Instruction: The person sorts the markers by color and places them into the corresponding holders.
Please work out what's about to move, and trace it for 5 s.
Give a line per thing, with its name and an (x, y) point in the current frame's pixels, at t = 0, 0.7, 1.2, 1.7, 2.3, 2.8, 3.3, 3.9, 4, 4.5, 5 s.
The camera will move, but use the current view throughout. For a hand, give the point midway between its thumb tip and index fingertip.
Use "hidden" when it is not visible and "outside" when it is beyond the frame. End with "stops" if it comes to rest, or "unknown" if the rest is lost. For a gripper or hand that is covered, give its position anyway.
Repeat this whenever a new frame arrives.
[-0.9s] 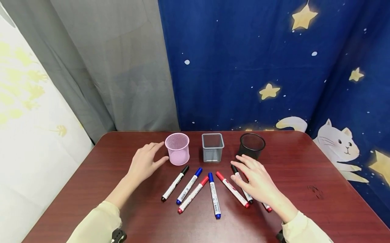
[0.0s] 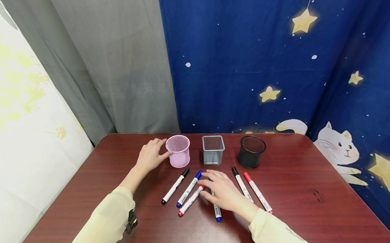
red-capped white marker: (193, 198) (192, 199) (195, 203) (193, 202) (199, 189) (205, 168) (204, 148) (196, 136) (195, 134) (187, 126) (182, 124)
right hand: (196, 188) (190, 200) (190, 204) (190, 201) (195, 192) (199, 169) (199, 148) (192, 135) (191, 133) (184, 125) (180, 123)

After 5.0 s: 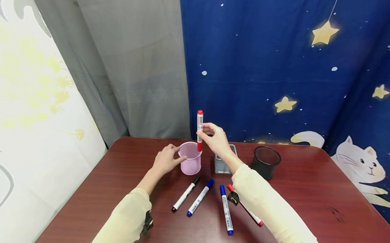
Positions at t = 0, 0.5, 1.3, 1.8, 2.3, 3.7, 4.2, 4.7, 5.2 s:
red-capped white marker: (200, 131) (195, 131) (194, 142) (192, 165) stops
right hand: (195, 129) (190, 130) (190, 135) (198, 132) (214, 145) (242, 202) (241, 206) (242, 209) (239, 210)

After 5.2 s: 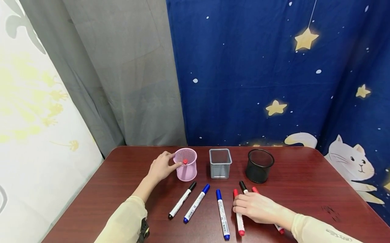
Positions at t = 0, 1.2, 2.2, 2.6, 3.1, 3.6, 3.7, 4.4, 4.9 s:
red-capped white marker: (238, 211) (234, 216) (222, 202) (220, 186) (210, 174) (205, 162) (204, 159) (197, 149) (195, 145)
right hand: (234, 212) (229, 217) (217, 206) (214, 190) (205, 178) (200, 165) (199, 162) (192, 151) (190, 147)

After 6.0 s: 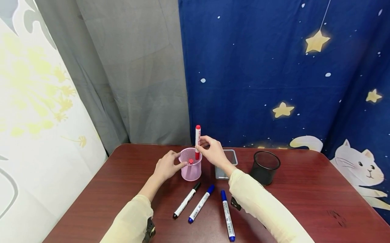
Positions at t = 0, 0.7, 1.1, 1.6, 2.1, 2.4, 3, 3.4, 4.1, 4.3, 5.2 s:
red-capped white marker: (197, 142) (197, 158) (194, 157) stops
red-capped white marker: (288, 220) (288, 220) (288, 220) (288, 220) (288, 220) (288, 220) (288, 220) (288, 220) (291, 221) (291, 223) (294, 226)
right hand: (193, 144) (196, 145) (203, 143) (218, 150) (236, 169) (248, 182) (265, 203) (270, 212) (268, 216) (268, 217) (261, 209)

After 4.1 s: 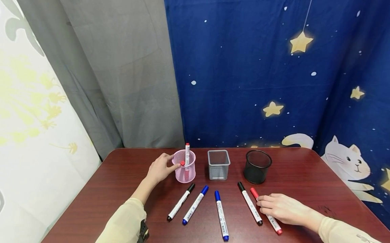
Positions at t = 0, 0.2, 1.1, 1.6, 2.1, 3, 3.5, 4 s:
red-capped white marker: (266, 211) (266, 213) (256, 208) (245, 211) (232, 209) (216, 184) (211, 169) (206, 157)
right hand: (260, 214) (260, 214) (252, 206) (240, 210) (227, 208) (212, 187) (207, 173) (202, 159)

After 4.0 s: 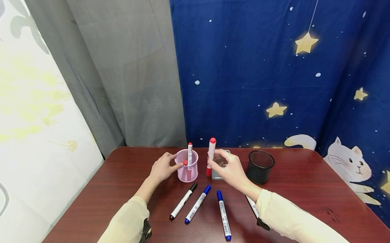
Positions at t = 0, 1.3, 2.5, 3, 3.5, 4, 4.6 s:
red-capped white marker: (211, 157) (195, 142) (190, 155) stops
right hand: (206, 159) (190, 144) (188, 145) (198, 143) (217, 143) (225, 152) (224, 159)

